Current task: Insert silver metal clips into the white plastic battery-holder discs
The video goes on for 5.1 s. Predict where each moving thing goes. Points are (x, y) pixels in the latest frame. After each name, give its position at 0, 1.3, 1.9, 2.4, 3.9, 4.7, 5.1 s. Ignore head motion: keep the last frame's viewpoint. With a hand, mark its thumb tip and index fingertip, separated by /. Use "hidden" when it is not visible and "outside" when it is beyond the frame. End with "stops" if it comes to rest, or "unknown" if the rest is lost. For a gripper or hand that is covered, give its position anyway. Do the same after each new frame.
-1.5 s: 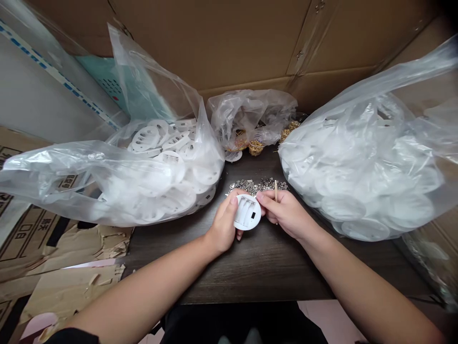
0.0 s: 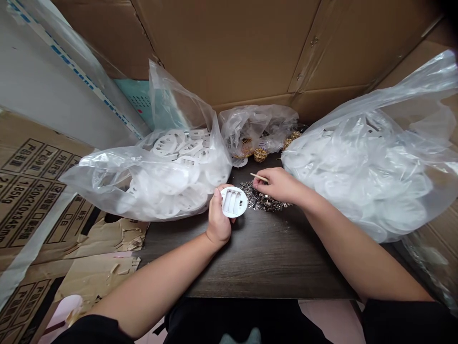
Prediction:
white plastic battery-holder disc: (233, 202) (240, 207) (240, 208) (241, 211) (246, 213) stops
thin wooden stick: (260, 178) (271, 177) (252, 202) (248, 207) (273, 189) (275, 192) (276, 186)
left hand: (215, 189)/(235, 192) (221, 193)/(243, 198) (221, 196)/(244, 198) (224, 197)/(247, 201) (229, 192)/(248, 211) (238, 191)/(245, 208) (241, 192)/(252, 205)
right hand: (257, 186)/(257, 189) (246, 189)/(247, 186) (242, 196)/(241, 198) (241, 197)/(241, 196) (269, 173)/(271, 197) (267, 177)/(269, 201) (274, 168)/(271, 195)

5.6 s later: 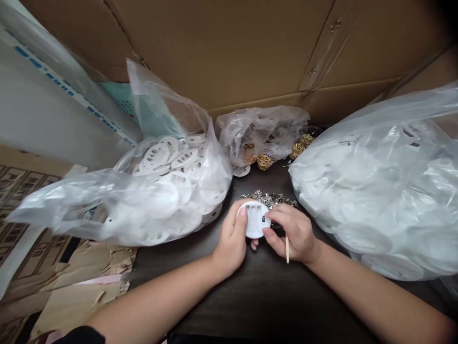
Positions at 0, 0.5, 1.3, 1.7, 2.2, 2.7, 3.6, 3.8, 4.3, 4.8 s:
white plastic battery-holder disc: (255, 219) (241, 223) (255, 213) (256, 229) (255, 252) (252, 240) (250, 209) (253, 198) (264, 189) (264, 190)
thin wooden stick: (287, 247) (304, 217) (291, 208) (282, 222) (287, 243) (335, 259) (391, 224) (314, 217) (286, 189) (284, 191)
pile of silver metal clips: (268, 200) (268, 200) (272, 217) (270, 225) (272, 250) (267, 244) stops
clear plastic bag of white discs: (379, 196) (379, 196) (379, 196) (379, 196) (379, 196) (379, 196) (399, 166) (398, 175) stops
left hand: (245, 211)/(255, 209) (227, 215)/(241, 208) (262, 196)/(269, 200) (265, 211)/(275, 213) (264, 233)/(270, 243) (258, 219)/(267, 229) (247, 190)/(254, 199) (248, 182)/(255, 187) (260, 184)/(257, 181) (258, 185)/(257, 182)
right hand: (265, 231)/(264, 220) (309, 226)/(278, 198) (277, 210)/(279, 208) (272, 224)/(272, 225) (279, 241)/(274, 244) (317, 255)/(315, 257) (334, 215)/(355, 201) (292, 217)/(286, 199) (271, 187)/(267, 189) (272, 189)/(268, 191)

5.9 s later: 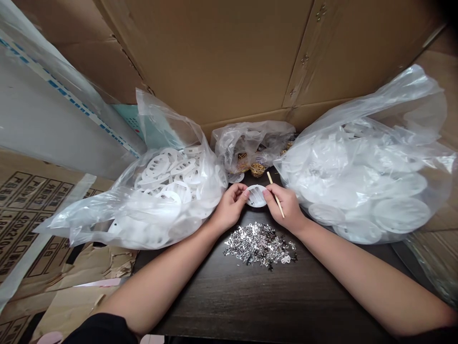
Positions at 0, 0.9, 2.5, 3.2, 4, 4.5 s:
thin wooden stick: (276, 195) (278, 196) (240, 159) (341, 134) (364, 125) (325, 155)
clear plastic bag of white discs: (361, 176) (361, 176) (361, 176) (347, 175) (346, 175) (355, 174)
left hand: (253, 191)/(249, 192) (249, 188)/(249, 193) (248, 189)/(247, 198) (248, 190)/(248, 198) (247, 189)/(248, 198) (242, 186)/(249, 195)
right hand: (264, 193)/(265, 198) (264, 190)/(268, 205) (201, 129)/(192, 120) (331, 140)/(337, 140) (350, 129)/(354, 122) (320, 190)/(320, 162)

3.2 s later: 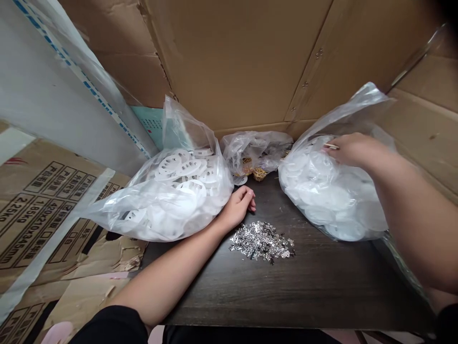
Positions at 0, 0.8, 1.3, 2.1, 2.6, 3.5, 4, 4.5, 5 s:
white plastic battery-holder disc: hidden hidden (338, 180) (259, 192) (258, 190) (258, 194) stops
thin wooden stick: (333, 146) (352, 140) (320, 163) (275, 196) (266, 226) (276, 210) (288, 197) (290, 195) (292, 193)
small silver metal clip: hidden hidden hidden hidden hidden (265, 216) (268, 199) (268, 191) (271, 185)
left hand: (254, 190)/(253, 198) (253, 189)/(253, 198) (249, 186)/(254, 195) (260, 195)/(257, 183) (259, 193)/(253, 181) (258, 198)/(252, 187) (255, 196)/(249, 187) (259, 200)/(255, 190) (252, 196)/(250, 187)
right hand: (324, 150)/(329, 151) (341, 143)/(343, 137) (320, 188)/(320, 166) (268, 193)/(266, 179) (268, 230)/(271, 228) (268, 215)/(265, 217) (270, 197)/(268, 197) (271, 194)/(268, 189) (274, 185)/(270, 183)

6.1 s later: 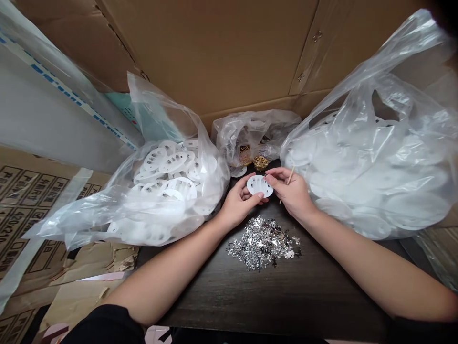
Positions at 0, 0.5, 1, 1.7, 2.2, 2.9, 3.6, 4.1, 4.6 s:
white plastic battery-holder disc: (260, 186) (264, 191) (265, 190) (261, 189) (249, 192) (253, 194) (252, 193) (256, 183) (261, 182)
thin wooden stick: (288, 183) (288, 183) (289, 180) (286, 188) (282, 183) (274, 174) (265, 181) (272, 178) (279, 175)
left hand: (265, 194)/(256, 176) (270, 202)/(264, 182) (268, 199)/(264, 182) (255, 189)/(261, 183) (242, 178)/(258, 186) (243, 179)/(253, 183) (241, 174)/(257, 185) (259, 185)/(256, 171) (265, 188)/(262, 172)
right hand: (265, 177)/(265, 174) (266, 181)/(266, 178) (265, 182)/(265, 179) (271, 185)/(263, 184) (282, 179)/(264, 180) (271, 147)/(266, 170) (258, 190)/(261, 187) (260, 185)/(253, 180) (263, 188)/(258, 181)

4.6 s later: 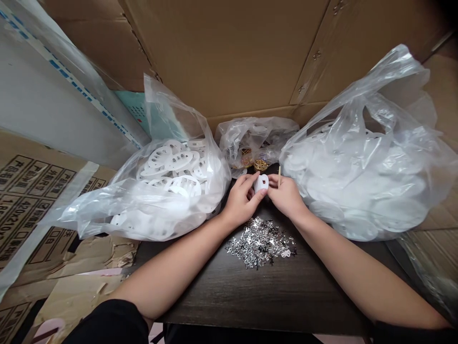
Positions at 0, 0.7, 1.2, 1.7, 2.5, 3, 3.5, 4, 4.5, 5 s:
white plastic battery-holder disc: (262, 183) (253, 186) (250, 188) (252, 192) (266, 204) (255, 211) (242, 232) (261, 186) (255, 187) (256, 190)
thin wooden stick: (279, 178) (274, 188) (281, 190) (284, 189) (286, 185) (285, 185) (286, 186) (295, 181) (284, 185) (279, 192)
left hand: (266, 189)/(263, 174) (240, 171)/(257, 184) (242, 175)/(257, 185) (245, 177)/(256, 183) (254, 186)/(268, 195) (238, 196)/(258, 197) (242, 220)/(254, 220) (255, 171)/(262, 182) (251, 175)/(259, 180) (250, 175)/(259, 182)
right hand: (264, 189)/(259, 182) (264, 179)/(260, 179) (268, 179)/(261, 173) (265, 180)/(261, 177) (267, 176)/(266, 174) (267, 178)/(266, 174) (269, 178)/(266, 173) (271, 174)/(271, 168) (262, 180)/(259, 174) (262, 184)/(260, 177)

